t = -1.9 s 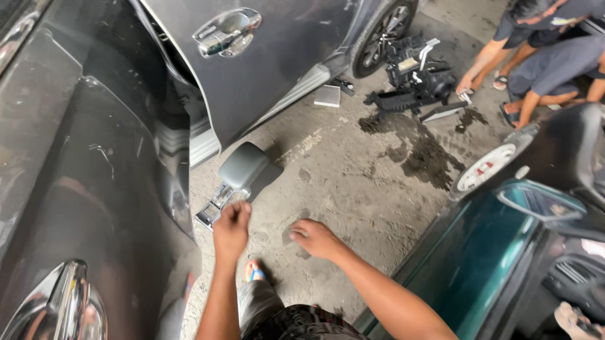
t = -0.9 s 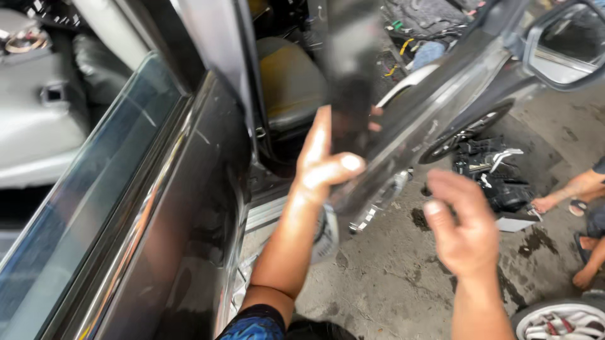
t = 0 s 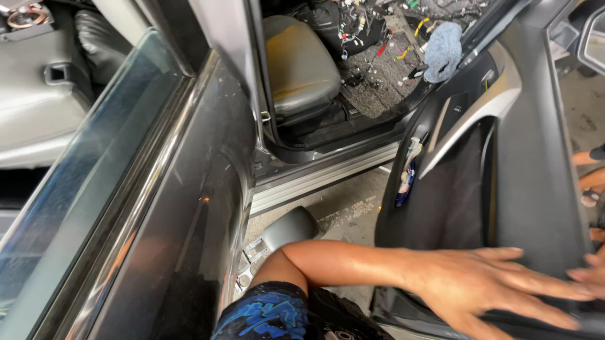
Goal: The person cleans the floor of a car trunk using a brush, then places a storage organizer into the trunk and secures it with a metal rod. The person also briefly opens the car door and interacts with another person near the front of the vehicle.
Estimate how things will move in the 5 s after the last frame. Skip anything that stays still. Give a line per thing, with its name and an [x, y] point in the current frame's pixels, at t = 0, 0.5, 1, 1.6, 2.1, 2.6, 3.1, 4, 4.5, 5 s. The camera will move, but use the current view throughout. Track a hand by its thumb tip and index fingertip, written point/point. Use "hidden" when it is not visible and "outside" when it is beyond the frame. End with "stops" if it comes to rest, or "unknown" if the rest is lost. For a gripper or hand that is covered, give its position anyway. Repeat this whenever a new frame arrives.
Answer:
gray front car door: [492, 170] [472, 180] [472, 180] [472, 180] [472, 180] [472, 180] [472, 180] [472, 180] [472, 180] outside
left hand: outside/[557, 305] [368, 180]/[367, 170] [353, 121]/[347, 117] [265, 60]/[255, 48] [262, 71]/[252, 62] [259, 77]/[250, 64] [256, 70]/[248, 58] [352, 127]/[343, 118] outside outside/[585, 274]
right hand: [559, 258]/[553, 236] [521, 220]/[519, 208] [462, 134]/[460, 129] [338, 75]/[341, 71] [286, 31]/[292, 21] [287, 29]/[292, 22] [317, 95]/[320, 83] [308, 185]/[314, 188] [347, 175]/[351, 164] outside/[429, 317]

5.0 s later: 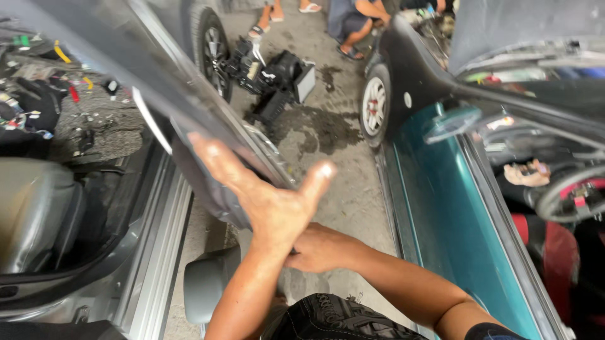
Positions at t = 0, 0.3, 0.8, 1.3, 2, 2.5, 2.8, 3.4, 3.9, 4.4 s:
gray front car door: [203, 109] [231, 113] [193, 114] [83, 196] [83, 196] hidden hidden hidden hidden hidden
left hand: [311, 173]/[209, 150] [272, 176]/[212, 152] [170, 222]/[133, 210] [146, 97]/[129, 87] [232, 54]/[229, 51] [261, 3]/[259, 0] outside outside outside outside
right hand: [282, 262]/[268, 240] [332, 245]/[326, 224] [331, 208]/[325, 194] [303, 135]/[301, 133] [301, 58]/[299, 61] [322, 5]/[323, 7] outside outside outside outside

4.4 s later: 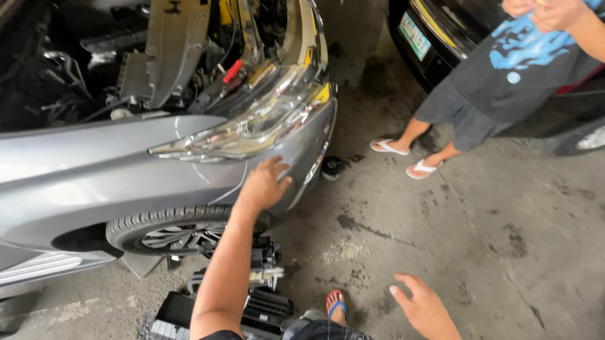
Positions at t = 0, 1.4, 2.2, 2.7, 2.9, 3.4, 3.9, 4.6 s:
left hand: [288, 181]/[286, 166] [282, 90]/[258, 82] [279, 103]/[259, 99] [280, 98]/[259, 94] [280, 96]/[260, 92] [281, 93]/[261, 85] [281, 93]/[260, 86] [284, 88]/[262, 78]
right hand: [396, 292]/[398, 280] [358, 94]/[359, 85] [360, 8]/outside [367, 12]/outside [374, 19]/[382, 0] [383, 13]/outside outside outside

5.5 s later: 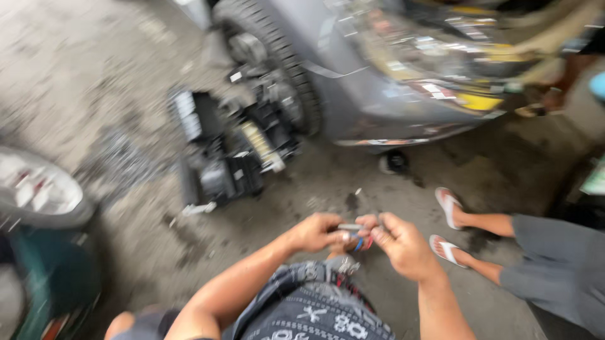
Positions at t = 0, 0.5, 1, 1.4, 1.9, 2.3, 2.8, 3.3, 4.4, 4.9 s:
metal T-handle socket wrench: [357, 227] [179, 162] [44, 106] outside outside outside outside outside outside outside
left hand: [345, 235]/[345, 225] [166, 165]/[162, 157] outside outside outside outside outside outside outside outside
right hand: [374, 229]/[364, 223] [198, 158]/[191, 161] [71, 74]/[74, 83] outside/[40, 6] outside outside outside outside outside outside

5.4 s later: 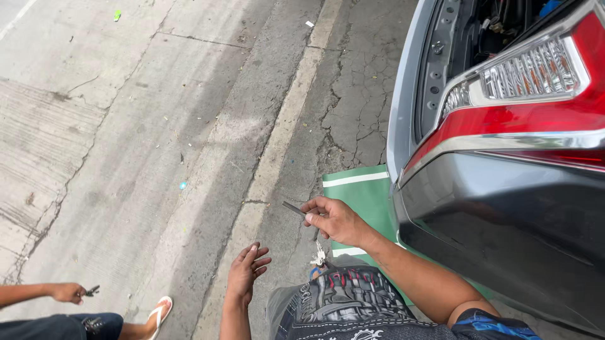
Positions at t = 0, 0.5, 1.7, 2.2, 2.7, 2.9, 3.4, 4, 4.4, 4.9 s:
metal T-handle socket wrench: [307, 215] [333, 123] [601, 101] outside outside [587, 85] outside outside outside outside
left hand: [253, 247]/[258, 244] [269, 124]/[274, 130] [440, 24]/[437, 36] [524, 42]/[530, 51] [512, 73]/[513, 81] [548, 97]/[552, 104] outside [604, 143]/outside [599, 147]/[596, 147] [600, 149]/[593, 148]
right hand: [306, 219]/[301, 213] [342, 114]/[342, 116] outside outside outside outside outside outside outside outside

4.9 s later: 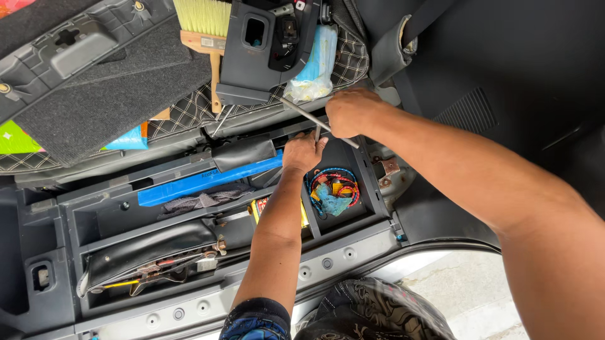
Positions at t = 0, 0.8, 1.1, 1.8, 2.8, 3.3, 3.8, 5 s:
metal T-handle socket wrench: [318, 130] [318, 125] [302, 130] [319, 100] [86, 191] [86, 184] [95, 208] [95, 207]
left hand: [328, 134]/[317, 136] [325, 132]/[316, 132] [326, 132]/[316, 133] [327, 114]/[319, 107] [119, 196]/[114, 193] [118, 191]/[115, 190] [123, 205]/[122, 199] [122, 203]/[123, 201]
right hand: [343, 120]/[339, 114] [319, 106]/[333, 102] [316, 115]/[282, 133] [314, 86]/[329, 74] [44, 189]/[52, 177] [41, 173]/[31, 165] [72, 220]/[77, 214] [61, 216]/[70, 215]

